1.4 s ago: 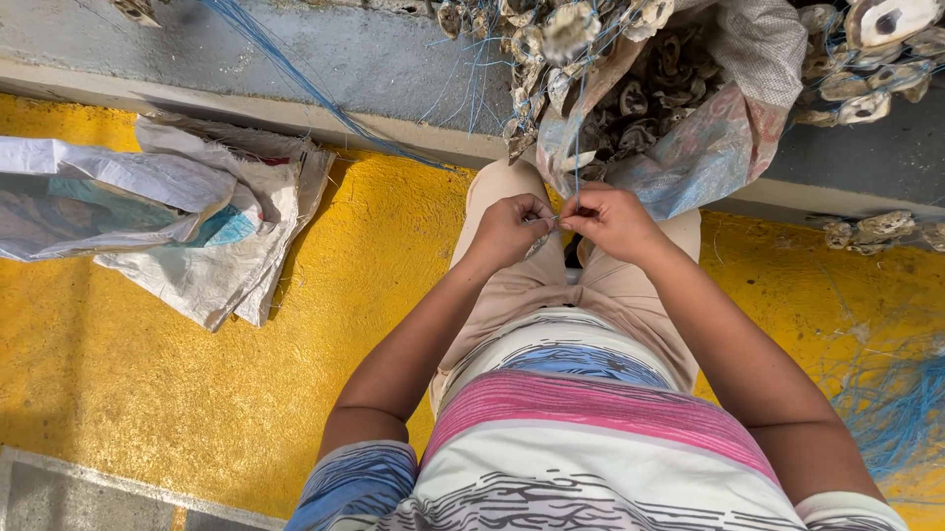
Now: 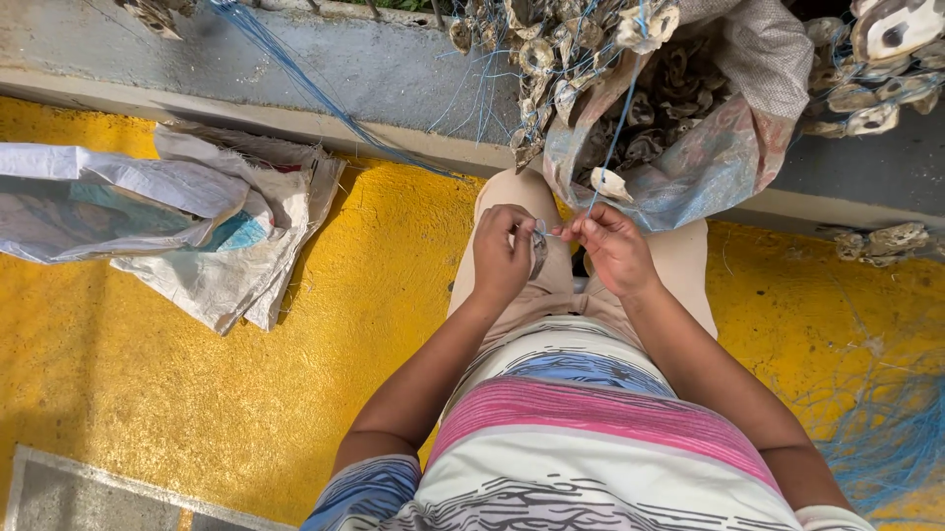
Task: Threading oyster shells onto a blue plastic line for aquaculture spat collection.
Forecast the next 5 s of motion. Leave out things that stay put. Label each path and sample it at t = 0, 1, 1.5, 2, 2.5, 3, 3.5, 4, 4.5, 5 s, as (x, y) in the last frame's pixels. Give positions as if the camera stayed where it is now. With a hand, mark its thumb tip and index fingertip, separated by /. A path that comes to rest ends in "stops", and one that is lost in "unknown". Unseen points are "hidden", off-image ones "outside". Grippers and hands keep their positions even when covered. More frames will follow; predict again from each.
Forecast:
blue line strung with oyster shells: (607, 170) (612, 167) (600, 167) (584, 166) (591, 138) (597, 138) (598, 137) (536, 194) (575, 207) (515, 183)
small grey oyster shell: (537, 254) (567, 249) (564, 257) (576, 273) (568, 203) (561, 205) hidden hidden hidden hidden
left hand: (533, 224)/(527, 227) (564, 227)/(557, 228) (561, 218)/(555, 226) (553, 217)/(553, 225) (512, 175)/(524, 184) (521, 165)/(528, 177) (524, 174)/(525, 187) (525, 202)/(533, 196) (535, 262)/(538, 257) (485, 228)/(484, 228)
right hand: (591, 220)/(585, 224) (613, 209)/(608, 211) (571, 233)/(577, 226) (570, 227)/(579, 223) (576, 180)/(568, 179) (608, 161)/(609, 187) (603, 168)/(612, 188) (534, 235)/(531, 248) (563, 230)/(545, 238) (508, 233)/(492, 214)

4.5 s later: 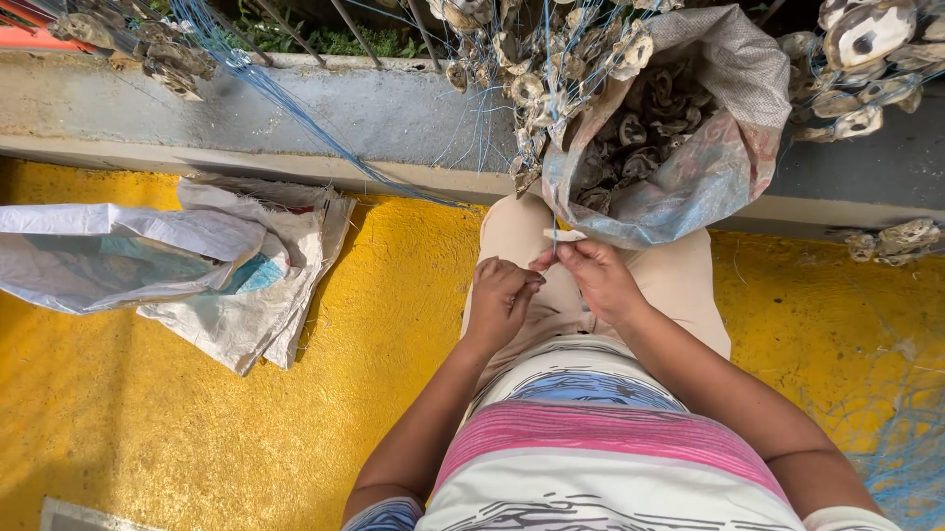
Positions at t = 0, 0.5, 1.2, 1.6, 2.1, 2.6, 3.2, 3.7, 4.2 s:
blue line strung with oyster shells: (557, 232) (503, 212) (480, 120) (466, 61) stops
round whitish oyster shell: hidden hidden hidden hidden hidden (672, 115) (582, 157) (418, 116) (412, 162)
blue plastic line: hidden hidden hidden hidden hidden (605, 39) (541, 104) (608, 200) (644, 178)
left hand: (534, 286)/(537, 281) (486, 255)/(485, 255) (476, 157)/(476, 139) (472, 147)/(483, 127) outside (592, 140)/(616, 128) (580, 161)/(588, 150) (412, 112)/(430, 112) (418, 166)/(423, 144)
right hand: (558, 254)/(542, 262) (507, 259)/(490, 241) (602, 195)/(601, 188) (594, 150)/(598, 136) (612, 141)/(612, 132) (688, 141)/(709, 120) (606, 176)/(604, 128) (760, 229)/(741, 224) (783, 127)/(775, 118)

